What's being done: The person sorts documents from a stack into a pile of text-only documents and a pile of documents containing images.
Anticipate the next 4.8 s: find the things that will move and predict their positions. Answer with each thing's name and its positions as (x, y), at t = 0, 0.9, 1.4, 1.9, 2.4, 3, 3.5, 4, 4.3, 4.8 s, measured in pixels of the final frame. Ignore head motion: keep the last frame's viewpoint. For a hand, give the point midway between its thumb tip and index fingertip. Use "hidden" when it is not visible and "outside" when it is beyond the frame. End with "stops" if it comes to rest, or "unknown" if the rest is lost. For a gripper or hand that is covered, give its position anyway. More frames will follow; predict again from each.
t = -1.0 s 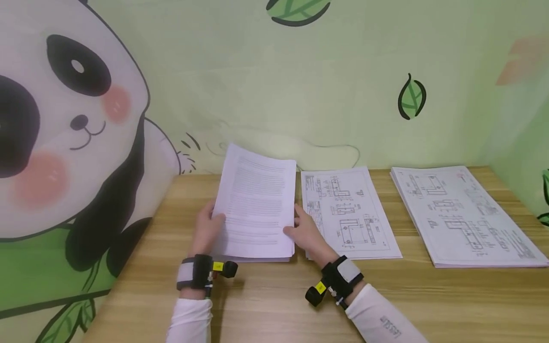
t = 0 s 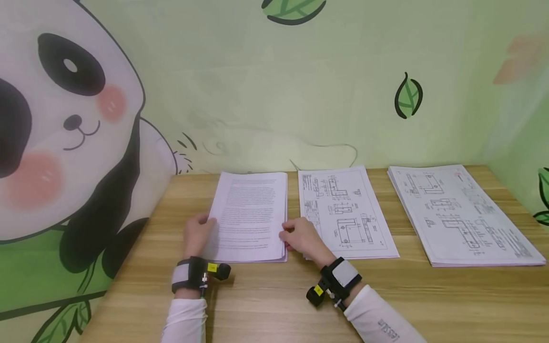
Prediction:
technical drawing document: (451, 211) (451, 211) (451, 211) (451, 211) (451, 211) (451, 211) (449, 211) (441, 207) (428, 207) (422, 207)
left hand: (214, 213) (221, 201) (253, 193) (289, 192) (338, 201) (388, 228) (409, 238) (409, 234) (398, 229) (390, 228)
right hand: (277, 225) (297, 208) (351, 190) (415, 191) (458, 198) (474, 210) (475, 212) (462, 211) (452, 209) (441, 205)

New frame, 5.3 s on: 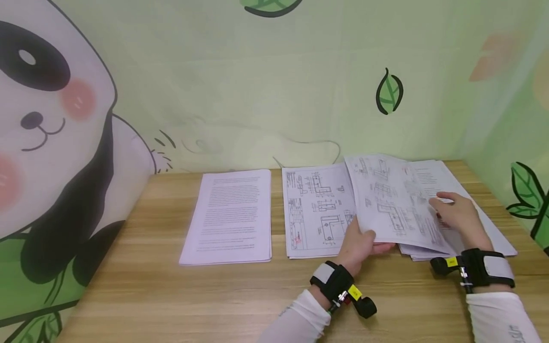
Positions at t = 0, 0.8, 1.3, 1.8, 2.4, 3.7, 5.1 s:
technical drawing document: (395, 199) (353, 172) (332, 195) (326, 209) stops
printed text document: (439, 193) (439, 193) (439, 193) (439, 193) (439, 193) (422, 208) (405, 206)
left hand: (364, 220) (309, 198) (286, 206) (283, 214) (281, 216) (334, 218) (374, 226)
right hand: (419, 194) (373, 180) (354, 194) (352, 203) (352, 201) (441, 192) (428, 197)

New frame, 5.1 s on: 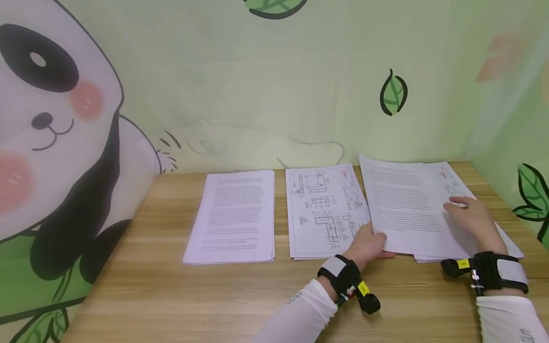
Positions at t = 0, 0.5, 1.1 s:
printed text document: (408, 206) (410, 201) (387, 176)
left hand: (378, 227) (370, 217) (342, 202)
right hand: (433, 198) (430, 191) (406, 181)

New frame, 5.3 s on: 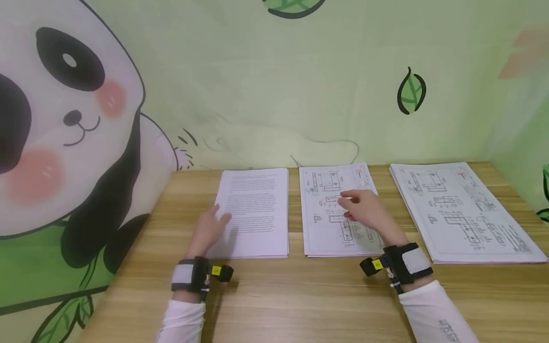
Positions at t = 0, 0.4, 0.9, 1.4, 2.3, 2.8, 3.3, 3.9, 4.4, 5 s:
technical drawing document: (453, 208) (453, 208) (453, 208) (453, 208) (452, 209) (450, 208) (438, 206) (424, 196) (396, 173) (355, 181)
left hand: (225, 206) (251, 201) (293, 199) (338, 207) (413, 235) (413, 233) (400, 224) (379, 217) (352, 202) (306, 199)
right hand: (331, 195) (370, 190) (418, 186) (453, 190) (477, 206) unknown

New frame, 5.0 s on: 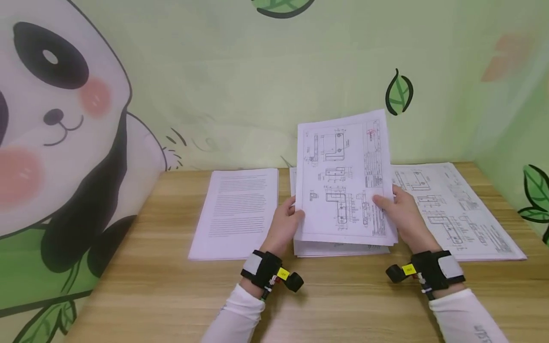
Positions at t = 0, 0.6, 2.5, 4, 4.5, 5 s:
technical drawing document: (344, 181) (335, 203) (333, 207) stops
technical drawing document: (438, 208) (438, 208) (438, 208) (427, 205) (415, 201) (398, 178)
left hand: (296, 199) (293, 213) (299, 210) (386, 222) (376, 222) (351, 205)
right hand: (365, 186) (356, 198) unknown

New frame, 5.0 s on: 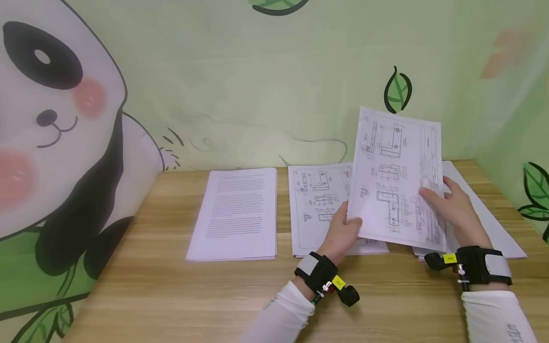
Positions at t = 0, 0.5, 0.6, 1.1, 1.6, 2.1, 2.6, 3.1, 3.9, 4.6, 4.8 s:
technical drawing document: (397, 177) (366, 169) (358, 173) (338, 195) (332, 209) stops
printed text document: (455, 186) (455, 186) (455, 186) (455, 186) (455, 186) (455, 186) (455, 186) (455, 186) (435, 208) (424, 206) (417, 206)
left hand: (349, 205) (321, 201) (314, 200) (295, 212) (292, 220) (291, 217) (289, 213) (297, 210) (348, 215) (382, 223) (381, 221)
right hand: (416, 181) (381, 177) (375, 178) (358, 189) (358, 195) (360, 198) (376, 188) (430, 189) (450, 205) (442, 203) (440, 203)

